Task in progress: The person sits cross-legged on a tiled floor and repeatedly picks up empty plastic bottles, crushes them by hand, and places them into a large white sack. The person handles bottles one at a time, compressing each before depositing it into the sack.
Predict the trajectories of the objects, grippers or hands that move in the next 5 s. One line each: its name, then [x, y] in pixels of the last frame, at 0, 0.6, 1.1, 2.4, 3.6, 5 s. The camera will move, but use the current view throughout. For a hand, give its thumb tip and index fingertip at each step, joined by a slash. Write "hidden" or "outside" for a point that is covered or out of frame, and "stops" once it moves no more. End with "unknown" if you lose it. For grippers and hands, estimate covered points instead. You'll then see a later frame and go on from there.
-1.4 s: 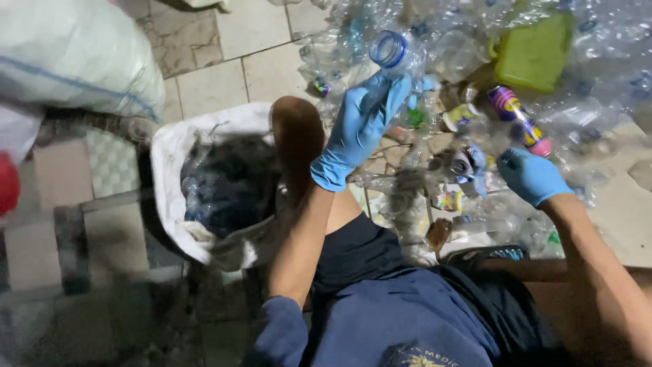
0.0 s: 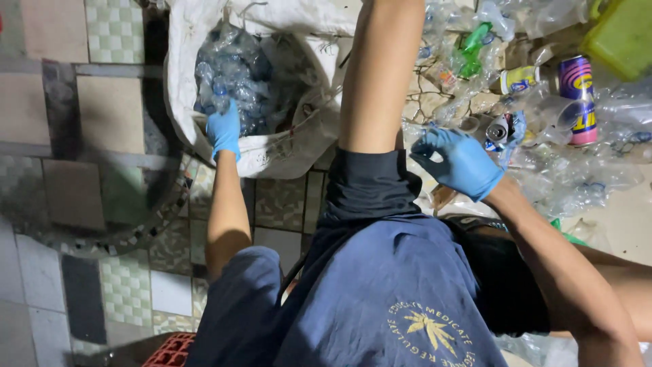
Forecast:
clear plastic bottle with blue neck ring: [220, 92] [233, 106] [242, 107] [250, 114] [238, 92] hidden
left hand: [235, 98]/[227, 112] [247, 113]/[233, 126] [256, 114]/[241, 128] [261, 115]/[254, 130] [239, 87]/[216, 101] [620, 48]/[610, 43]
right hand: [411, 157]/[417, 152] [411, 154]/[418, 149] [420, 151]/[432, 147] [455, 94]/[465, 98] [539, 64]/[543, 75] [612, 57]/[605, 59]

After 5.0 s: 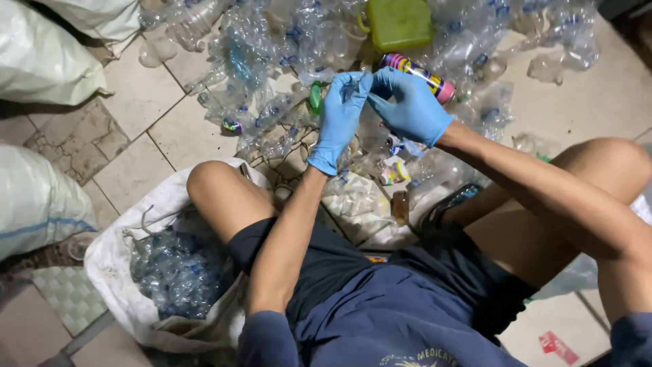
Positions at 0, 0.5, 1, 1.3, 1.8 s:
clear plastic bottle: [354, 93] [335, 106] [350, 115] [362, 126] [335, 121]
left hand: [368, 80]/[365, 76] [330, 76]/[335, 83] [325, 90]/[336, 95] [338, 93]/[348, 107] [321, 100]/[327, 106]
right hand: [364, 94]/[362, 98] [351, 132]/[347, 106] [377, 92]/[364, 116] [369, 114]/[347, 111] [349, 144]/[341, 111]

